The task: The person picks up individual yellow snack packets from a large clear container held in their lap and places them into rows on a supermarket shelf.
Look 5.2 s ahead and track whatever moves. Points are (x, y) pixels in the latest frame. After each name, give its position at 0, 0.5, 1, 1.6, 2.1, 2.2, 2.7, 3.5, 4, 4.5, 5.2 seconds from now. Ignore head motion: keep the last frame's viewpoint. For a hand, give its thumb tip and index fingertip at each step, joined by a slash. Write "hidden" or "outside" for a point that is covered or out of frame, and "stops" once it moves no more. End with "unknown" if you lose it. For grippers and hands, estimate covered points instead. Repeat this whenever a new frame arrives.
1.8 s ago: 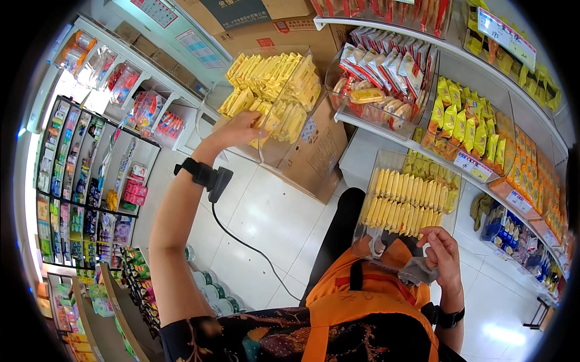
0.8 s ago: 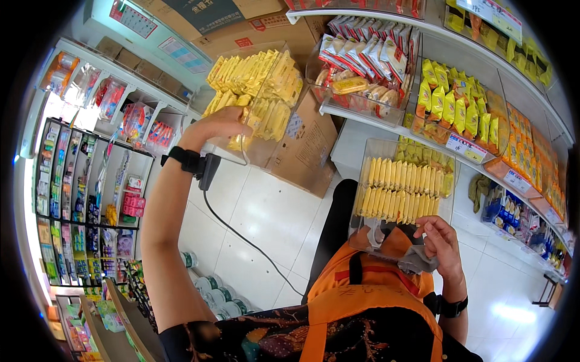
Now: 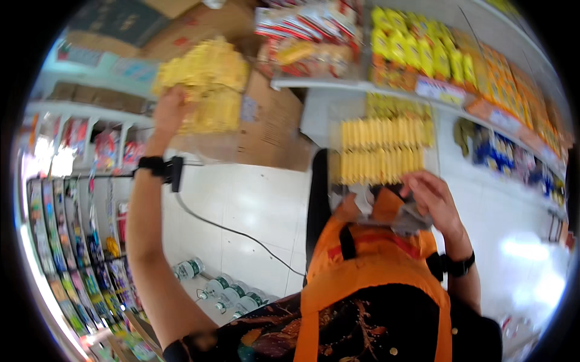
bunch of yellow snack packets: (410, 163) (410, 163) (410, 163) (402, 166) (400, 176) (399, 177) (392, 198) (409, 196) (417, 205) (418, 201) (406, 159)
bunch of yellow snack packets: (381, 167) (381, 167) (381, 167) hidden hidden hidden (376, 206) (382, 198) stops
left hand: (191, 101)/(181, 97) (169, 106)/(168, 101) (260, 161)/(265, 134) (383, 173)/(394, 147) (386, 185)/(399, 159) (387, 186)/(399, 160) (384, 193)/(393, 179) (409, 208)/(418, 187) (418, 218)/(424, 200) (421, 213)/(424, 194) (409, 136)/(402, 133)
right hand: (412, 180)/(402, 179) (398, 173)/(413, 154) (390, 175)/(406, 145) (402, 186)/(407, 159) (403, 189)/(410, 167) (404, 191)/(410, 166) (402, 203)/(405, 186) (423, 203)/(415, 188) (448, 214)/(442, 198) (447, 207)/(441, 194) (389, 198)/(431, 142)

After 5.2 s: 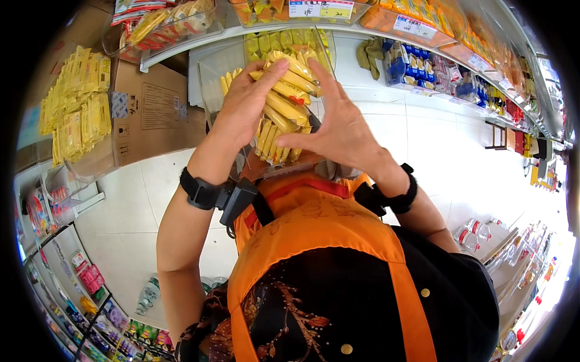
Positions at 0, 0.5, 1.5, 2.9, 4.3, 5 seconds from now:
bunch of yellow snack packets: (288, 89) (280, 87) (260, 75) (251, 100) (69, 123) (77, 124)
left hand: (286, 62)/(283, 64) (261, 56)/(278, 61) (270, 71)/(261, 60) (246, 99)/(253, 73) (76, 111)/(75, 114) (86, 116)/(73, 107)
right hand: (282, 140)/(318, 62) (280, 119)/(300, 69) (269, 104)/(284, 60) (273, 115)/(255, 110) (276, 127)/(273, 115) (294, 122)/(290, 119)

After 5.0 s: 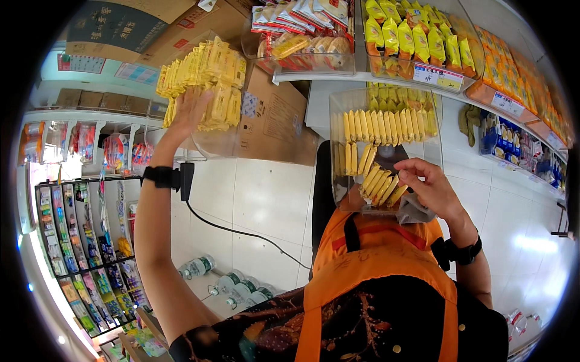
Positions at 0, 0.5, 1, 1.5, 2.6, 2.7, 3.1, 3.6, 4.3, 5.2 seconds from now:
bunch of yellow snack packets: (382, 186) (382, 186) (382, 186) (382, 186) (379, 178) (376, 176) (387, 174) (396, 161) (391, 166) (396, 177)
left hand: (213, 100)/(199, 86) (212, 124)/(205, 124) (128, 110)/(133, 106) (374, 196)/(362, 183) (389, 185)/(367, 157) (383, 180)/(368, 157) (388, 194)/(378, 139) (397, 181)/(385, 126) (383, 152)/(384, 141) (391, 163)/(388, 152)
right hand: (402, 174)/(398, 170) (397, 175)/(393, 173) (399, 172)/(400, 170) (397, 194)/(411, 187) (406, 173)/(406, 170) (405, 172)/(406, 169) (397, 170)/(402, 141) (413, 154)/(398, 136) (408, 164)/(398, 152) (401, 154)/(400, 144)

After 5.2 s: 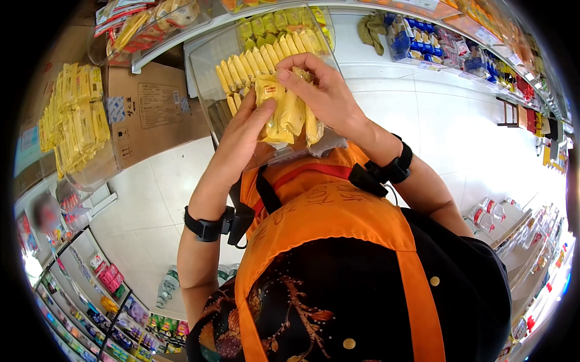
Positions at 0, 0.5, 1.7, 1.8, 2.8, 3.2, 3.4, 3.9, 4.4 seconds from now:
bunch of yellow snack packets: (286, 110) (292, 115) (274, 93) (274, 95) (40, 210) (57, 149) stops
left hand: (270, 97)/(270, 87) (287, 112)/(287, 100) (297, 91)/(274, 66) (298, 93)/(273, 67) (45, 188)/(43, 186) (71, 145)/(50, 160) (68, 135)/(50, 155) (67, 153)/(46, 152) (51, 168)/(38, 160)
right hand: (281, 82)/(280, 71) (280, 85)/(275, 80) (289, 51)/(273, 52) (290, 53)/(276, 51) (273, 121)/(254, 74) (288, 121)/(268, 80) (294, 118)/(278, 80) (298, 112)/(282, 79) (295, 100)/(285, 76)

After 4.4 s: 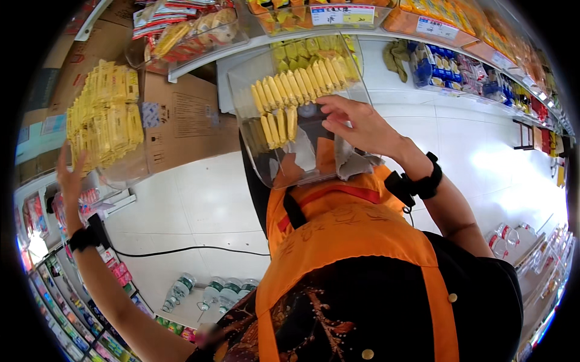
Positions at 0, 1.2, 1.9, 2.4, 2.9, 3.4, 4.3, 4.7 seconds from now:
gray cloth: (352, 160) (342, 145) (333, 163) (338, 159) (331, 167) (283, 179) (318, 163) (326, 165)
bunch of yellow snack packets: (279, 127) (289, 115) (306, 106) (333, 113) (304, 108) (164, 133) (76, 151) (77, 142)
left hand: (77, 155)/(65, 144) (296, 130)/(276, 106) (316, 125)/(281, 85) (308, 122)/(312, 93) (316, 134)/(293, 97) (212, 137)/(155, 102) (108, 127)/(83, 118) (91, 134)/(77, 129)
right hand: (328, 125)/(320, 102) (331, 162)/(328, 151) (308, 117)/(300, 100) (344, 94)/(315, 101) (297, 128)/(293, 130) (282, 143)/(267, 124) (310, 139)/(299, 138) (312, 139)/(304, 138)

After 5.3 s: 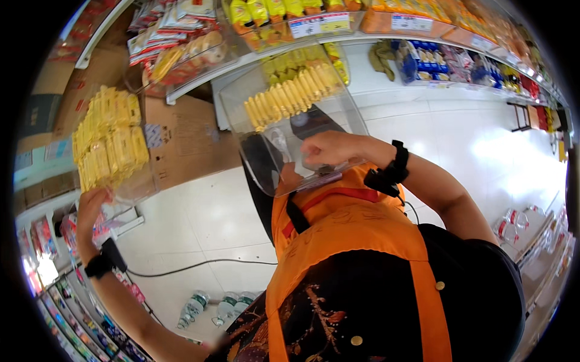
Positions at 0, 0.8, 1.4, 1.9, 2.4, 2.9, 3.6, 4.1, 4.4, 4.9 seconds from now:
bunch of yellow snack packets: (290, 96) (287, 113) (291, 118) (291, 118) (288, 117) (249, 124) (239, 128) (225, 118) (228, 114) (241, 99)
left hand: (101, 192)/(105, 196) (178, 173)/(185, 163) (220, 164)/(226, 159) (231, 167)/(237, 162) (250, 159)/(255, 153) (255, 131)/(265, 115) (235, 128)/(243, 110) (219, 119)/(229, 100) (230, 109)/(236, 94) (217, 97)/(246, 83)
right hand: (309, 160)/(305, 147) (306, 131)/(298, 101) (306, 138)/(304, 94) (312, 131)/(303, 100) (303, 127)/(295, 86) (260, 152)/(245, 80) (256, 116)/(252, 85) (248, 126)/(243, 80) (246, 142)/(242, 74) (246, 130)/(249, 62)

